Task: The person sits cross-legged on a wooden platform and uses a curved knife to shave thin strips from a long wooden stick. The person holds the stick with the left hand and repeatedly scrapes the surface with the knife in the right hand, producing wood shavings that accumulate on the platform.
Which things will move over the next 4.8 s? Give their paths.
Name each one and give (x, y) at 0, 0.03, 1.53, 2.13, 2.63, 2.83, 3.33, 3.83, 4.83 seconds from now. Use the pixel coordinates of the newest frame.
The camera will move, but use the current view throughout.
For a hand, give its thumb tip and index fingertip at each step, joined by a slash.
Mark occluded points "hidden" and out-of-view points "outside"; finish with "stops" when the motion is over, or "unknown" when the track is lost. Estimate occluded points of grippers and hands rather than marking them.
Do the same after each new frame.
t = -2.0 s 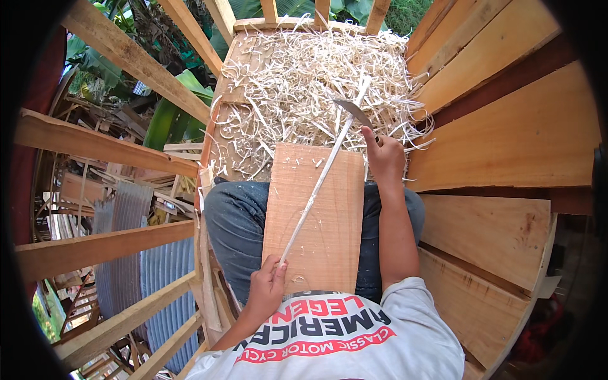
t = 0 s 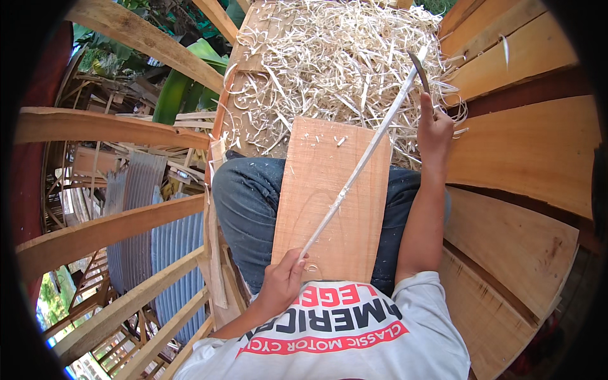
long pale wooden stick: (362, 163) (362, 163) (327, 114) (356, 139) (374, 158) (359, 156) (327, 163) (315, 170) (296, 159)
curved knife: (422, 76) (422, 75) (333, 149) (370, 135) (435, 81) (419, 78) (389, 81) (372, 90) (382, 67)
left hand: (303, 262)/(305, 255) (303, 262)/(305, 255) (290, 235)/(291, 243) (302, 247)/(299, 263) (305, 260)/(303, 272) (297, 264)/(296, 276) (272, 282)/(274, 297) (266, 286)/(270, 302) (262, 280)/(266, 297)
right hand: (422, 94)/(425, 127) (421, 95)/(425, 127) (336, 158)/(368, 156) (366, 143)/(399, 145) (422, 96)/(427, 118) (419, 91)/(426, 118) (389, 95)/(409, 120) (365, 109)/(388, 126) (389, 86)/(396, 116)

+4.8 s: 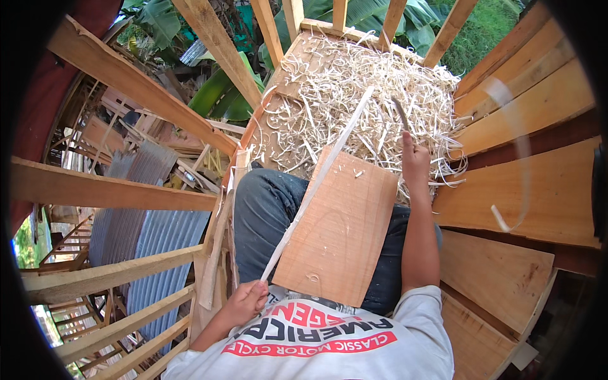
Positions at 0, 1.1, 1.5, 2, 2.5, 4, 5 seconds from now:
long pale wooden stick: (317, 180) (335, 175) (370, 210) (325, 180) (334, 189) (334, 187) (334, 200)
curved knife: (403, 118) (331, 195) (435, 121) (329, 203) (379, 135) (457, 102) (381, 134)
left hand: (263, 282)/(262, 300) (271, 273)/(270, 293) (276, 289)/(273, 305) (270, 278)/(268, 296) (274, 285)/(272, 302) (270, 288)/(267, 303) (275, 285)/(272, 301)
right hand: (405, 134)/(407, 161) (343, 202)/(372, 202) (430, 137)/(435, 166) (336, 214)/(366, 213) (381, 147)/(398, 172) (453, 118)/(457, 147) (383, 142)/(407, 164)

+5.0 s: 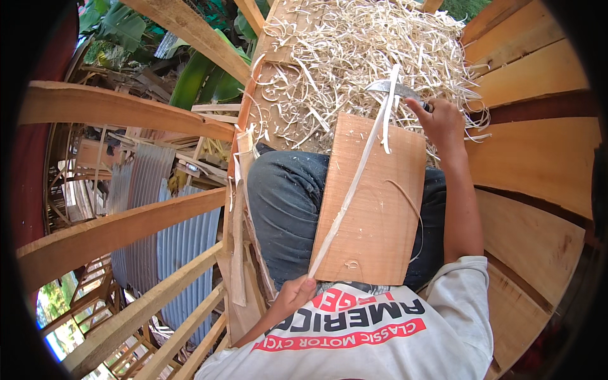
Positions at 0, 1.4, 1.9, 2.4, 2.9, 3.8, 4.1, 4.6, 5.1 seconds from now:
long pale wooden stick: (359, 172) (359, 169) (374, 185) (353, 164) (353, 173) (342, 151) (344, 168) (415, 210) (297, 127)
curved knife: (401, 90) (472, 93) (420, 122) (363, 186) (385, 122) (349, 180) (369, 131) (442, 63) (405, 141)
left hand: (311, 279)/(310, 295) (306, 278)/(312, 275) (311, 281)/(317, 283) (308, 278)/(317, 283) (312, 280)/(319, 283) (303, 273)/(305, 290) (307, 278)/(308, 294) (313, 285)/(310, 301) (277, 240)/(280, 267)
right hand: (406, 100)/(433, 122) (473, 109)/(479, 140) (423, 141)/(440, 162) (377, 198)/(407, 199) (393, 131)/(420, 149) (362, 190)/(396, 189) (376, 142)/(407, 152) (441, 79)/(449, 101) (408, 158)/(419, 176)

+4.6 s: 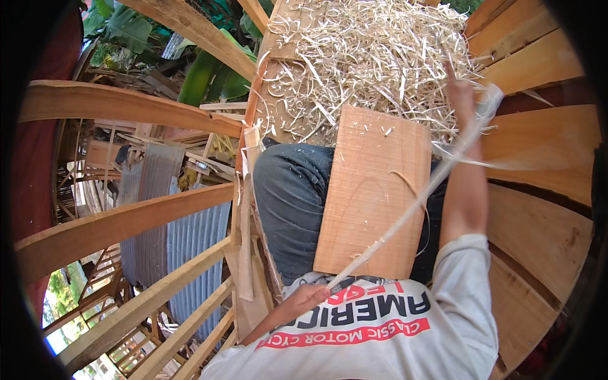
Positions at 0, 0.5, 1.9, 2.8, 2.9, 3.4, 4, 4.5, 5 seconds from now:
long pale wooden stick: (420, 201) (301, 121) (362, 126) (370, 132) (392, 144) (349, 108) (401, 187) (364, 117) (373, 152)
curved knife: (445, 55) (408, 132) (371, 147) (477, 64) (471, 76) (393, 145) (458, 48) (427, 122) (413, 87)
left hand: (318, 277)/(315, 293) (282, 232)/(286, 258) (312, 246)/(304, 269) (309, 262)/(302, 283) (315, 266)/(305, 286) (309, 251)/(307, 269) (330, 269)/(323, 286) (308, 254)/(311, 271) (321, 270)/(322, 274)
right hand: (443, 71)/(454, 93) (412, 149)/(423, 167) (386, 156)/(417, 162) (478, 72)/(480, 105) (473, 92)/(472, 123) (400, 159)/(414, 174) (455, 72)/(459, 103) (432, 139)/(434, 160) (428, 105)/(451, 129)

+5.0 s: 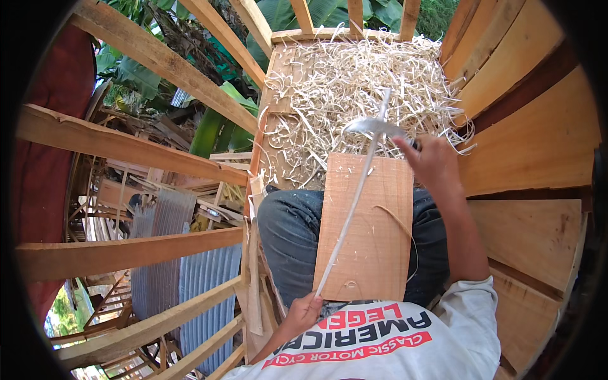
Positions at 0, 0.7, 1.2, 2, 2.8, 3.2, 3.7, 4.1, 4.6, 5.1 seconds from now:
long pale wooden stick: (359, 190) (320, 162) (312, 95) (373, 98) (353, 152) (325, 167) (327, 163) (332, 161) (321, 161) (317, 156)
curved knife: (382, 127) (417, 159) (437, 159) (426, 178) (381, 183) (354, 204) (317, 188) (405, 72) (314, 165) (377, 126)
left hand: (320, 298)/(323, 303) (303, 241)/(313, 253) (329, 80)/(331, 110) (394, 23)/(407, 34) (319, 283)/(309, 274) (295, 288)/(299, 301) (297, 279)/(302, 298) (301, 280)/(304, 298) (302, 277)/(304, 295) (296, 273)/(302, 298)
right hand: (395, 141)/(423, 157) (399, 190)/(398, 193) (413, 182)/(421, 196) (382, 213)/(396, 219) (340, 222)/(360, 228) (363, 217)/(385, 221) (326, 192)/(361, 185) (403, 96)/(423, 120) (322, 170)/(356, 163) (379, 139)/(401, 146)

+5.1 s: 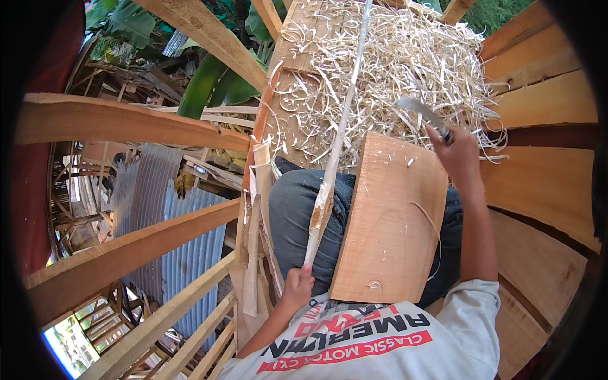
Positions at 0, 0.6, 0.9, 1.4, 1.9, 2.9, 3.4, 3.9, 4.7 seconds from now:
long pale wooden stick: (342, 128) (336, 123) (344, 120) (349, 110) (361, 111) (352, 120) (356, 121) (375, 128) (378, 129)
curved knife: (426, 113) (359, 69) (378, 38) (411, 84) (432, 13) (391, 150) (364, 138) (410, 23) (403, 144)
left hand: (306, 264)/(308, 287) (305, 261)/(310, 285) (307, 260)/(309, 285) (302, 262)/(304, 287) (304, 265)/(306, 286) (302, 278)/(303, 292) (309, 276)/(310, 287) (313, 279)/(313, 290) (314, 285)/(306, 289)
right hand: (427, 129)/(446, 142) (397, 81)/(405, 85) (413, 52)/(422, 55) (421, 102)/(432, 114) (441, 23)/(455, 48) (404, 163)/(420, 175) (376, 148)/(408, 149) (400, 43)/(422, 69) (411, 160)/(422, 179)

